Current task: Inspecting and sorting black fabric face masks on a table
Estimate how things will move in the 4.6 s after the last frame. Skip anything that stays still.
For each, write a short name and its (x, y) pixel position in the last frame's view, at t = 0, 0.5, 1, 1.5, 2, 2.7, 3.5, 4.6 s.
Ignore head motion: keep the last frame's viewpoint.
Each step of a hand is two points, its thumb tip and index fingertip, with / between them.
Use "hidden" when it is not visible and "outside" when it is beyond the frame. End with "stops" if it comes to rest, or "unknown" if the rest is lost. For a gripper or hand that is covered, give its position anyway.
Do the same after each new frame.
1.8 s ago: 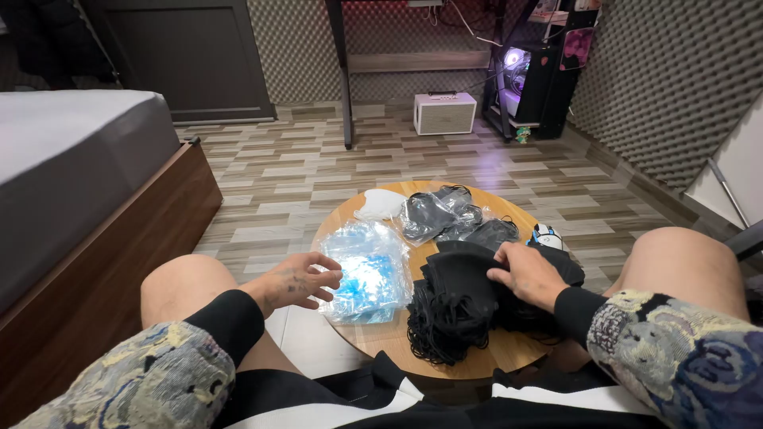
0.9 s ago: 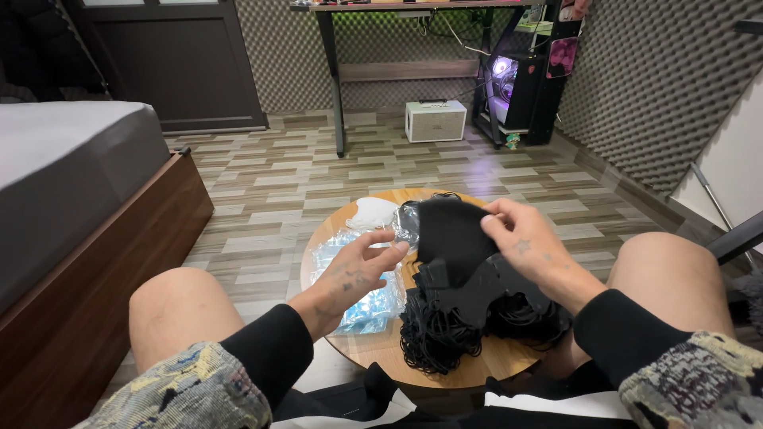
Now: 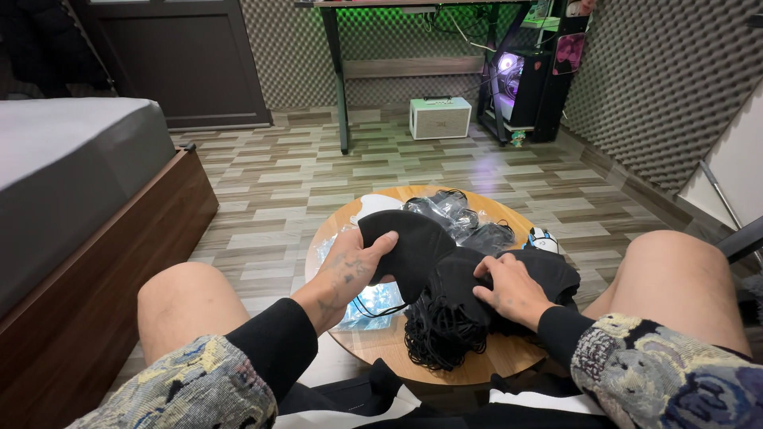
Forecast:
stack of black fabric face masks: (408, 248) (409, 251) (404, 255) (383, 257) (407, 258) (438, 251) (417, 250) (409, 250)
black fabric face mask: (463, 280) (463, 278) (473, 259) (497, 246) (427, 253) hidden hidden hidden
left hand: (401, 229)/(401, 242) (401, 230)/(404, 244) (400, 237)/(401, 253) (371, 249)/(375, 257) (391, 214)/(415, 248) (392, 200)/(402, 192) (405, 229)/(407, 246) (398, 236)/(401, 247)
right hand: (476, 292)/(479, 277) (483, 280)/(487, 261) (490, 237)/(490, 230) (523, 224)/(519, 217) (449, 233)/(452, 224) (459, 224)/(450, 225) (466, 225)/(460, 234) (484, 273)/(491, 258)

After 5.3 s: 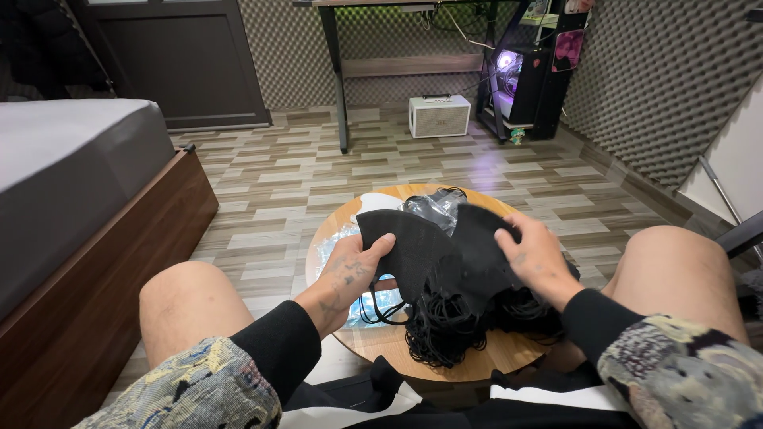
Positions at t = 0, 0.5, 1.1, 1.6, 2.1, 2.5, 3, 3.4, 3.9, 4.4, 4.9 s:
stack of black fabric face masks: (408, 248) (394, 245) (416, 251) (435, 254) (442, 253) (442, 254) (445, 258) stops
black fabric face mask: (485, 244) (481, 266) (432, 249) hidden hidden hidden hidden hidden hidden hidden hidden
left hand: (399, 230)/(403, 242) (385, 226)/(393, 242) (394, 194)/(426, 238) (417, 213)/(425, 235) (402, 203)/(413, 201) (408, 199)/(425, 204) (436, 220)/(446, 246) (435, 225)/(444, 247) stops
right hand: (499, 232)/(499, 224) (488, 238)/(484, 244) (447, 241)/(460, 233) (458, 221)/(455, 225) (455, 227)/(446, 234) stops

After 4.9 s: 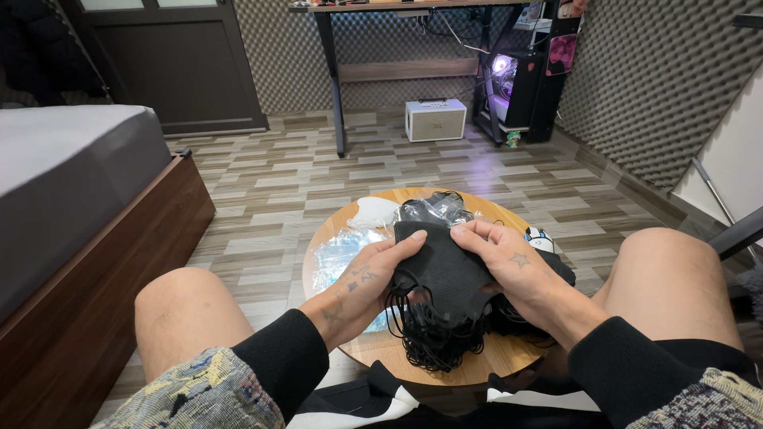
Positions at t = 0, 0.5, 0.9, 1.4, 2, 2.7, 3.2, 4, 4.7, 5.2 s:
stack of black fabric face masks: (441, 267) (442, 270) (441, 272) (441, 273) (441, 274) (434, 266) (424, 264) (421, 264) (389, 255) (403, 259)
black fabric face mask: hidden hidden hidden hidden hidden hidden hidden (478, 261) (498, 247) (420, 259)
left hand: (429, 233)/(438, 253) (432, 237)/(440, 255) (439, 243)/(445, 262) (439, 242)/(445, 266) (438, 245)/(445, 266) (416, 240)/(422, 259) (407, 239)/(415, 256) (405, 241)/(411, 255) (381, 232)/(383, 252) (408, 241)/(411, 261)
right hand: (453, 236)/(446, 242) (452, 237)/(444, 243) (450, 238)/(444, 243) (451, 238)/(443, 244) (452, 239)/(444, 246) (467, 231)/(462, 244) (464, 283)/(474, 267) (489, 251)/(486, 248) (511, 225)/(504, 223) (431, 234)/(434, 229)

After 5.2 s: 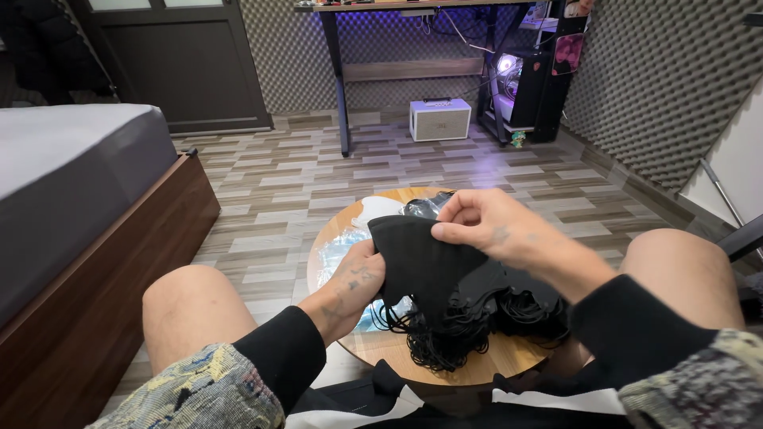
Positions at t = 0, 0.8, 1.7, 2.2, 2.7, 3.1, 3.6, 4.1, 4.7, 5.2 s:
stack of black fabric face masks: (408, 259) (424, 251) (439, 249) (406, 244) (404, 244) (397, 247) (382, 238) (420, 257) (437, 261) (434, 262)
black fabric face mask: hidden hidden hidden (461, 272) (461, 272) (475, 264) (438, 259) (427, 257) hidden hidden
left hand: (412, 240)/(415, 261) (418, 209)/(427, 249) (415, 194)/(436, 216) (400, 227)/(401, 247) (394, 228)/(398, 248) (397, 228)/(397, 248) (406, 228)/(406, 254) (390, 194)/(436, 250) (395, 209)/(405, 210) (394, 208)/(407, 209)
right hand: (436, 233)/(438, 229) (437, 214)/(435, 216) (449, 211)/(443, 206) (462, 278)/(467, 264) (468, 284)/(478, 251) (486, 247)/(489, 239) (445, 231)/(444, 222) (434, 233)/(444, 221) (450, 225)/(445, 231) (445, 231)/(435, 233)

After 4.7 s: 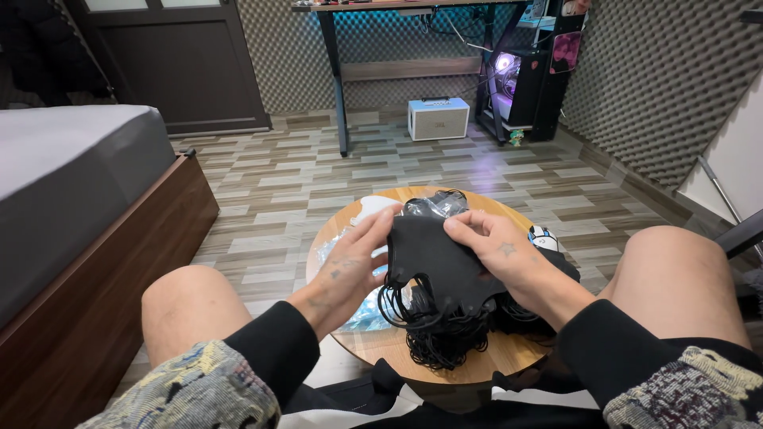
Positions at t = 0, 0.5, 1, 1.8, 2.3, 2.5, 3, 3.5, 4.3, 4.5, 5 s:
stack of black fabric face masks: (435, 260) (433, 261) (426, 259) (418, 255) (397, 252) (387, 250) (406, 250) (424, 258) (437, 257) stops
black fabric face mask: hidden hidden hidden (475, 269) (483, 229) (503, 256) (426, 268) (431, 262) hidden hidden hidden
left hand: (393, 208)/(403, 210) (392, 208)/(406, 208) (416, 235)/(421, 256) (405, 237)/(411, 256) (390, 235)/(393, 253) (379, 231)/(384, 250) (417, 241)/(419, 269) (415, 221)/(425, 260) (396, 208)/(406, 207) (396, 206)/(410, 210) (393, 204)/(412, 213)
right hand: (449, 224)/(443, 230) (444, 230)/(433, 232) (453, 213)/(449, 227) (480, 270)/(485, 249) (496, 209)/(493, 202) (501, 226)/(500, 220) (429, 244)/(429, 228) (433, 232)/(438, 220) (440, 224)/(427, 227) (440, 225)/(428, 228) (444, 224)/(434, 231)

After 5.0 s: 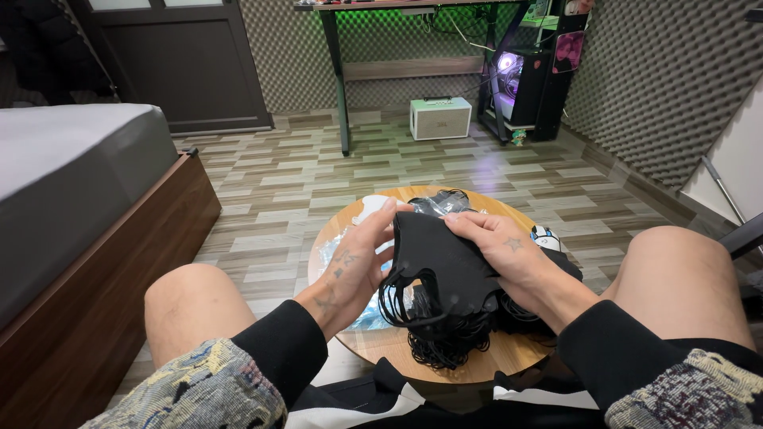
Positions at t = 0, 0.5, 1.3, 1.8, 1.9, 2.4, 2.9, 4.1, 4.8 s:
stack of black fabric face masks: (440, 259) (444, 260) (437, 259) (400, 258) (399, 257) (398, 259) (399, 261) (406, 257) (437, 253)
black fabric face mask: hidden hidden hidden (458, 270) (458, 270) (465, 276) (478, 268) (424, 259) hidden
left hand: (394, 201)/(414, 211) (441, 231)/(444, 259) (431, 237)/(433, 263) (389, 244)/(394, 265) (388, 242)/(393, 263) (387, 245)/(398, 267) (390, 245)/(397, 266) (401, 241)/(410, 265) (394, 201)/(406, 206)
right hand: (446, 223)/(436, 229) (450, 219)/(441, 225) (461, 211)/(449, 227) (457, 292)/(463, 266) (454, 287)/(463, 269) (479, 278)/(486, 259) (498, 251)/(494, 248) (435, 239)/(443, 230) (451, 220)/(444, 230)

